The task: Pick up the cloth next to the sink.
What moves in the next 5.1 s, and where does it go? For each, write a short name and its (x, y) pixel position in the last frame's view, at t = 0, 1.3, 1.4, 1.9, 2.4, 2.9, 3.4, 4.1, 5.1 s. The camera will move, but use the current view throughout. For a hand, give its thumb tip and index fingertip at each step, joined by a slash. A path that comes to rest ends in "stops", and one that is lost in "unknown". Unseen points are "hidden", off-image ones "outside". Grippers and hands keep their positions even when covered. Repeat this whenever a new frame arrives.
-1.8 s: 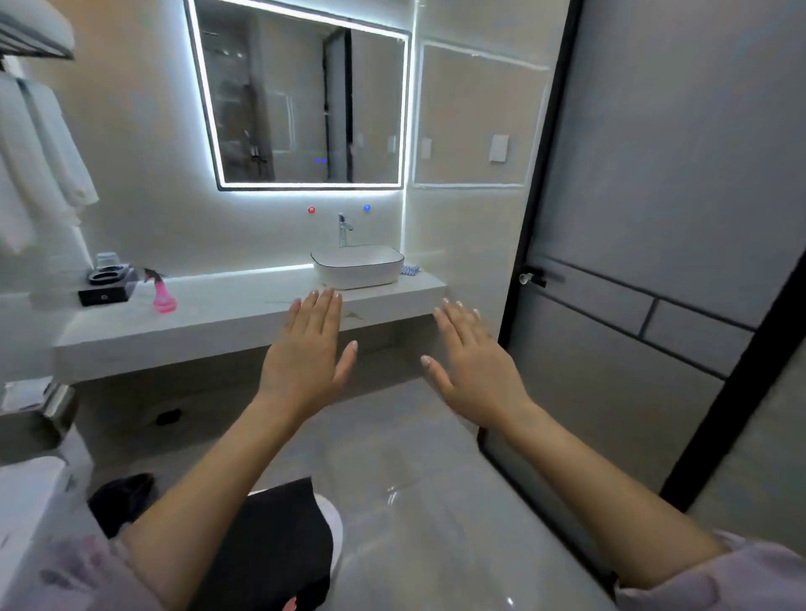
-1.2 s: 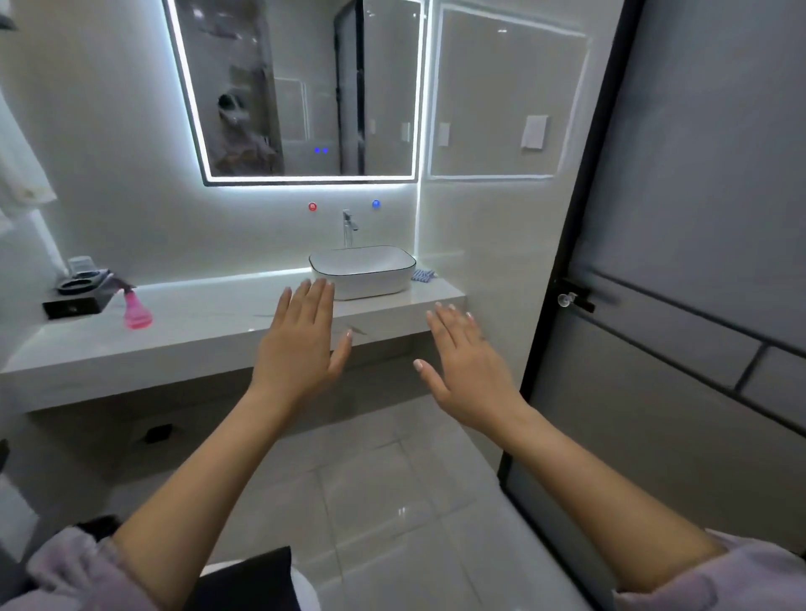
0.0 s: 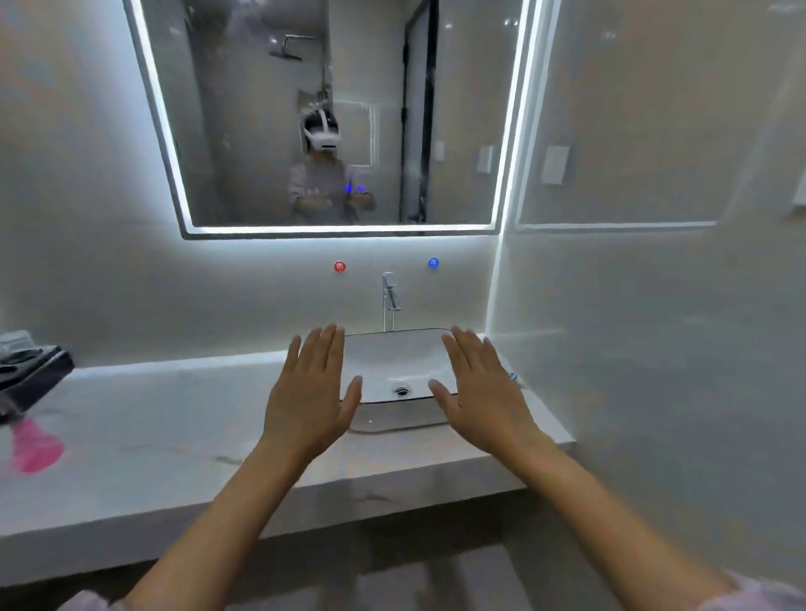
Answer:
blue and white striped cloth: (514, 378) (514, 378) (514, 378) (514, 378) (514, 378) (514, 378) (502, 378) (497, 384) (491, 281)
left hand: (360, 371)/(338, 322) (388, 282)/(372, 263) (392, 280)/(376, 261) (438, 295)/(425, 276) (482, 319)/(471, 303) (498, 342)/(484, 329) (495, 362)/(484, 358) (485, 377)/(476, 378) (483, 277)/(478, 281)
right hand: (431, 375)/(447, 326) (426, 271)/(434, 249) (428, 271)/(434, 249) (468, 283)/(477, 266) (507, 316)/(517, 302) (513, 356)/(523, 349) (508, 374)/(516, 371) (500, 378)/(504, 378) (500, 280)/(504, 269)

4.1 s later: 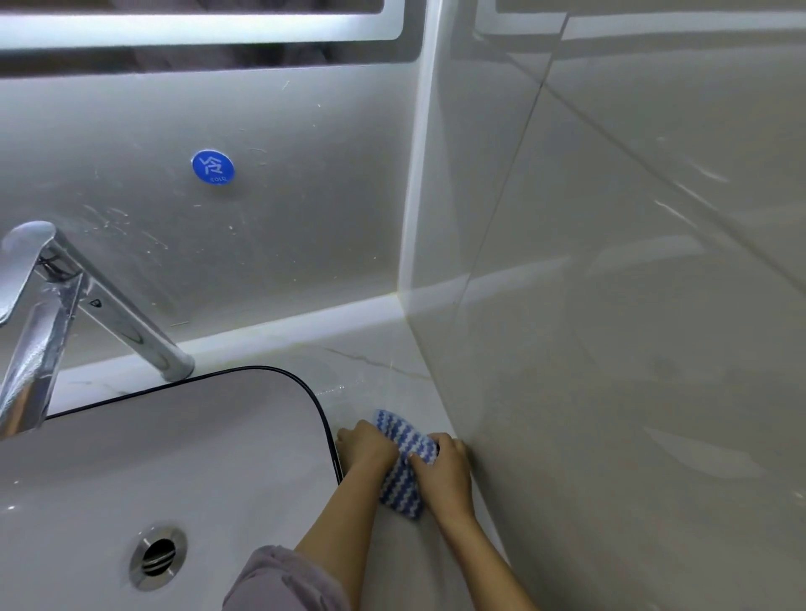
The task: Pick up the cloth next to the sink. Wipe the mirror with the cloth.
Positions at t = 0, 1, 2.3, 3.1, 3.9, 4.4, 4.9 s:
blue and white striped cloth: (404, 460) (326, 392) hidden hidden hidden hidden hidden
left hand: (381, 445)/(366, 434) (272, 394)/(278, 363) unknown
right hand: (412, 455)/(421, 445) (378, 360)/(395, 313) unknown

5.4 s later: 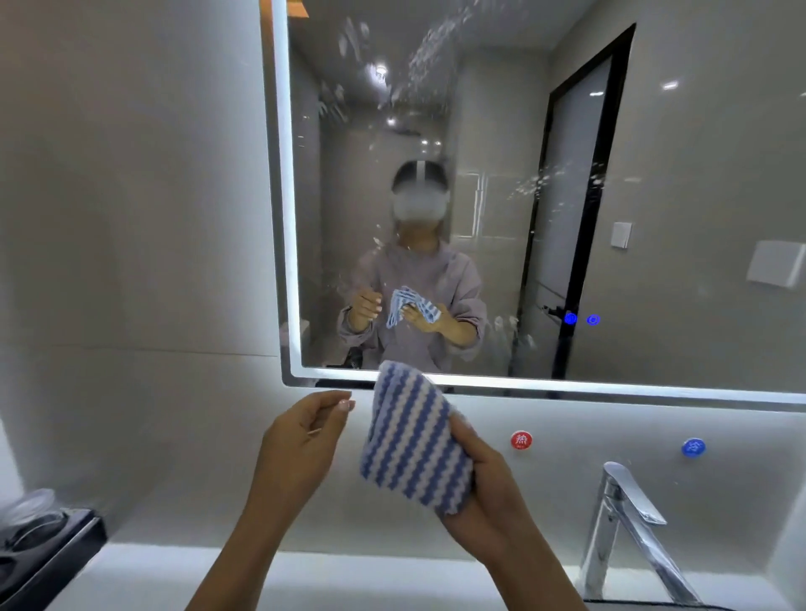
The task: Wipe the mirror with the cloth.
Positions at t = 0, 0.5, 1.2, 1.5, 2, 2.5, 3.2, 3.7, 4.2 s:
blue and white striped cloth: (417, 437) (418, 348) (402, 259) (370, 360) (368, 353) (377, 322) (363, 316) (362, 261) (350, 230)
left hand: (342, 401)/(352, 393) (286, 337)/(279, 300) (309, 314)/(296, 272) (314, 324)/(297, 274) (315, 328)/(296, 274) stops
right hand: (446, 419)/(411, 414) (434, 338)/(415, 335) (373, 272)/(388, 243) (361, 394)/(346, 353) (363, 383)/(346, 346) (364, 353)/(354, 314) (358, 345)/(341, 308) (349, 295)/(337, 254) (337, 261)/(325, 222)

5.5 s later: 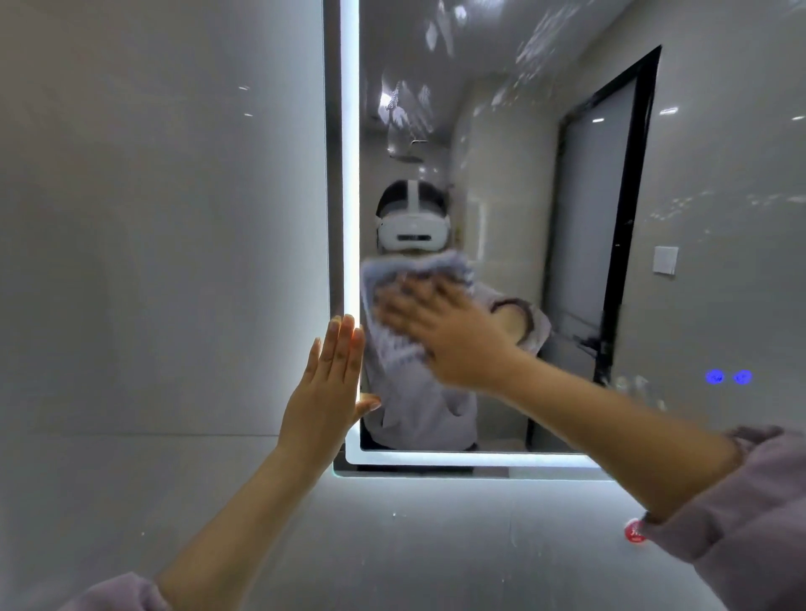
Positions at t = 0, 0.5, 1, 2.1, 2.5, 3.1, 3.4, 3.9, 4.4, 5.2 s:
blue and white striped cloth: (414, 306) (438, 250) (472, 190) (483, 106) (472, 128) (477, 93) (426, 131) (447, 89) (435, 87) (457, 93)
left hand: (379, 403)/(351, 328) (379, 404)/(352, 326) (377, 407)/(351, 334) (398, 273)/(369, 222) stops
right hand: (417, 341)/(381, 299) (420, 294)/(398, 245) (426, 243)/(437, 175) (459, 137)/(458, 77) (459, 151)/(435, 105) (444, 115)/(455, 56) (406, 158)/(389, 105) (426, 116)/(407, 61) (411, 116)/(403, 51) (425, 124)/(419, 60)

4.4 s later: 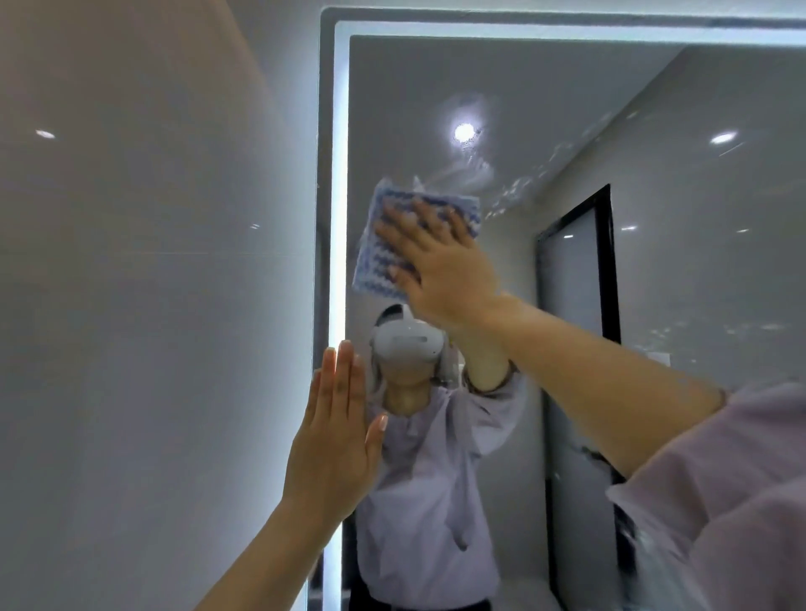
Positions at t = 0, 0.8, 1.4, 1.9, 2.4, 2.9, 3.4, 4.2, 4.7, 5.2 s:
blue and white striped cloth: (414, 241) (434, 245) (400, 234) (447, 219) (458, 192) (472, 247) (494, 208) (517, 341) (607, 343) (630, 298)
left hand: (384, 411)/(354, 357) (385, 409)/(356, 357) (384, 409)/(357, 356) (384, 410)/(356, 356) (383, 410)/(356, 356) (385, 411)/(357, 357) (385, 409)/(355, 357) (383, 412)/(352, 370) (456, 387)/(409, 345) (476, 403)/(444, 353)
right hand: (394, 264)/(385, 214) (407, 270)/(399, 220) (382, 263)/(366, 219) (432, 244)/(415, 200) (435, 216)/(426, 174) (452, 270)/(439, 228) (468, 218)/(472, 177) (504, 370)/(477, 328) (587, 375)/(569, 329) (598, 326)/(595, 276)

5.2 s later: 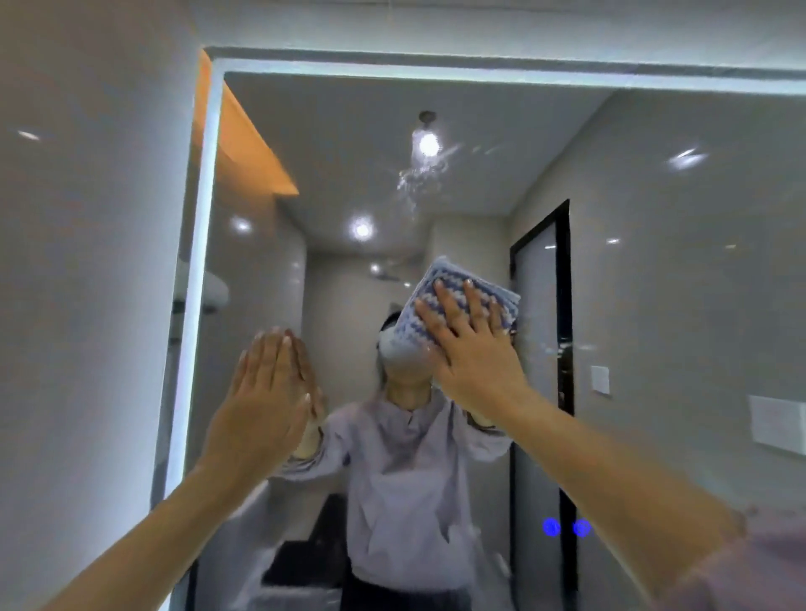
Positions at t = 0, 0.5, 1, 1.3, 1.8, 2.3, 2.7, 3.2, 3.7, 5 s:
blue and white striped cloth: (455, 316) (437, 259) (451, 201) (411, 246) (372, 231) (454, 174) (400, 198) (374, 230) (369, 231) (489, 350)
left hand: (303, 407)/(278, 360) (340, 379)/(312, 333) (347, 386)/(318, 335) (347, 386)/(317, 337) (344, 389)/(317, 341) stops
right hand: (427, 341)/(424, 295) (406, 284)/(405, 236) (417, 216)/(428, 173) (392, 272)/(386, 225) (350, 257)/(348, 214) (419, 183)/(434, 146) (377, 219)/(370, 181) (354, 253)/(334, 222) (346, 250)/(336, 216) (471, 380)/(462, 341)

